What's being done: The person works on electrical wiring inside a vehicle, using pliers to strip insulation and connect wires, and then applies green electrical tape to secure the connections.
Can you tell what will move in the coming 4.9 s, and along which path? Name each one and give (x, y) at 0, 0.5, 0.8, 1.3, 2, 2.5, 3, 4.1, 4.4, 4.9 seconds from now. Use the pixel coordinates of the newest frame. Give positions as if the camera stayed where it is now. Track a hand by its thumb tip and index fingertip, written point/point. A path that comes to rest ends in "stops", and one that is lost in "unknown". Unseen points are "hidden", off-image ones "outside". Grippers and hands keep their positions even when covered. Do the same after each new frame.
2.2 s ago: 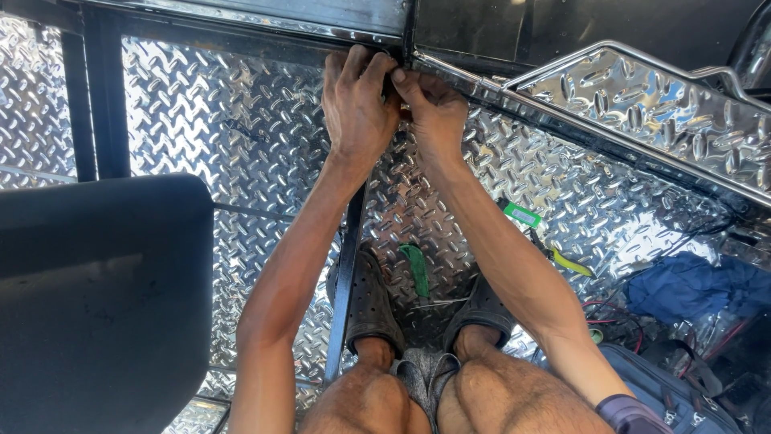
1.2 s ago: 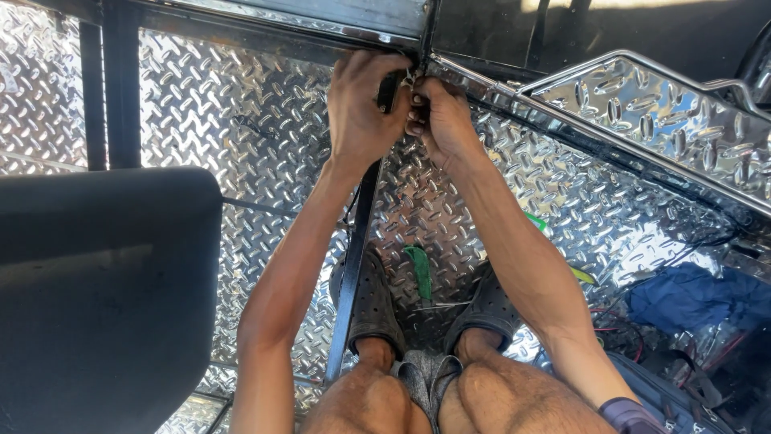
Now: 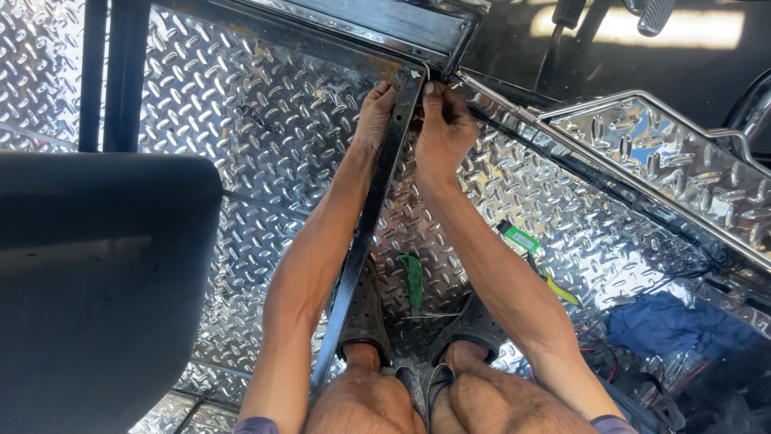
left hand: (404, 85)/(410, 85) (402, 95)/(405, 81) (394, 101)/(398, 87) (403, 113)/(400, 113) (399, 107)/(403, 97) (384, 109)/(396, 96) (388, 107)/(388, 103) (391, 105)/(407, 101) (380, 98)/(390, 90) (401, 103)/(422, 94)
right hand: (427, 89)/(425, 84) (427, 84)/(423, 82) (426, 88)/(424, 88) (428, 90)/(426, 95) (433, 96)/(434, 104) (429, 95)/(432, 105) (431, 94)/(433, 106) (425, 193)/(425, 206) (446, 224)/(449, 235) (447, 232)/(443, 243)

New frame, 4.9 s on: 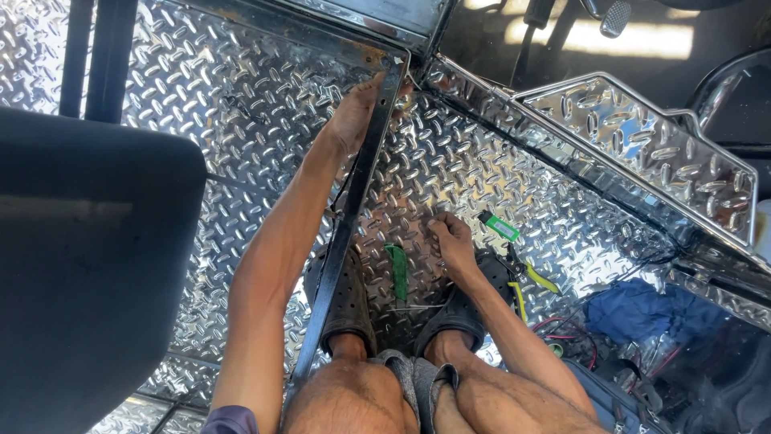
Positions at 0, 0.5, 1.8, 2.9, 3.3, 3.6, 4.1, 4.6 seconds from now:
thin grey wire: (408, 72) (407, 75) (418, 76) (421, 77) (434, 73) (443, 72) (424, 77) (440, 71)
left hand: (386, 90)/(405, 83) (393, 97)/(397, 95) (395, 88)/(406, 95) (404, 105)/(405, 79) (402, 106)/(402, 78) (417, 105)/(407, 77) (372, 107)/(399, 78) (401, 77)/(411, 68)
right hand: (431, 220)/(427, 231) (427, 222)/(427, 233) (418, 213)/(413, 218) (411, 214)/(410, 222) (410, 215)/(407, 220) stops

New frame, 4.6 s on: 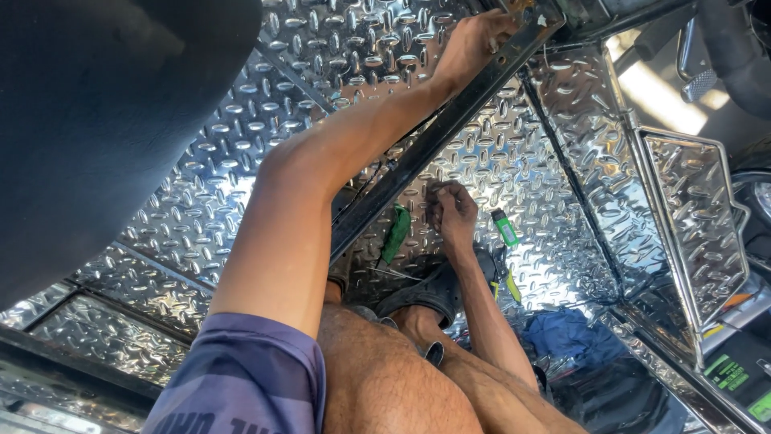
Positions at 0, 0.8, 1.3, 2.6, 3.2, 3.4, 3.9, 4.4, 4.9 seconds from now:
thin grey wire: (546, 54) hidden hidden (518, 43) (512, 38) (514, 37) (523, 41) (505, 24) (486, 6)
left hand: (501, 37)/(519, 34) (512, 37)/(513, 37) (517, 22)/(523, 17) (484, 68)/(491, 71) (485, 76)/(511, 37) (482, 77)/(513, 41) (486, 77)/(495, 68) (478, 31)/(466, 10) (504, 29)/(486, 21)
right hand: (441, 189)/(436, 196) (440, 188)/(437, 193) (439, 186)/(435, 192) (445, 192)/(440, 198) (442, 193)/(440, 197) (443, 193)/(439, 195) (446, 196)/(440, 200) (504, 250)/(500, 259) (558, 319)/(555, 317)

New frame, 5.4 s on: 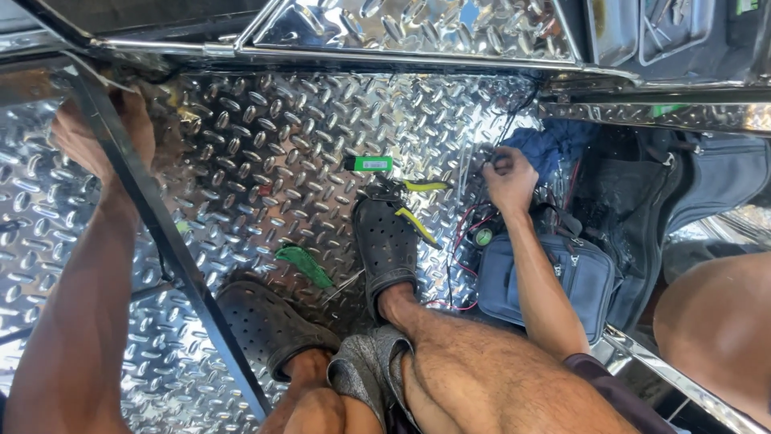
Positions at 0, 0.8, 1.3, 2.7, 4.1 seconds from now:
green lighter: (369, 164) (369, 164) (369, 167) (353, 164) (316, 137)
thin grey wire: (101, 78) (70, 101) (29, 130) hidden hidden
left hand: (123, 99)/(117, 111) (323, 245)/(317, 228) (176, 251)/(150, 229) (187, 106)/(209, 93) (252, 177)/(243, 168)
right hand: (488, 164)/(495, 153) (336, 244)/(346, 231) (362, 185)/(356, 164) (336, 190)/(335, 171) (286, 166)/(300, 163)

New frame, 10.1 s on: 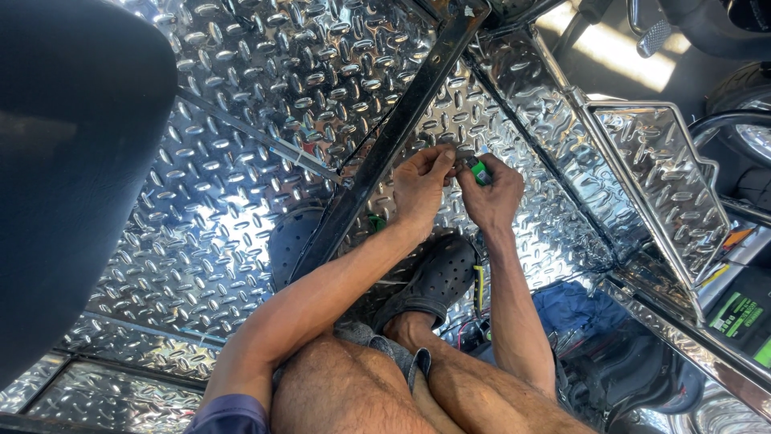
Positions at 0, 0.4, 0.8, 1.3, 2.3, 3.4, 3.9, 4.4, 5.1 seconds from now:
left hand: (453, 153)/(453, 149) (452, 150)/(453, 152) (446, 145)/(448, 147) (458, 156)/(455, 149) (460, 156)/(462, 162) stops
right hand: (456, 170)/(463, 174) (453, 169)/(461, 174) (465, 159)/(484, 163) (471, 155)/(481, 161) (462, 162)/(455, 174) (469, 169)/(464, 179) stops

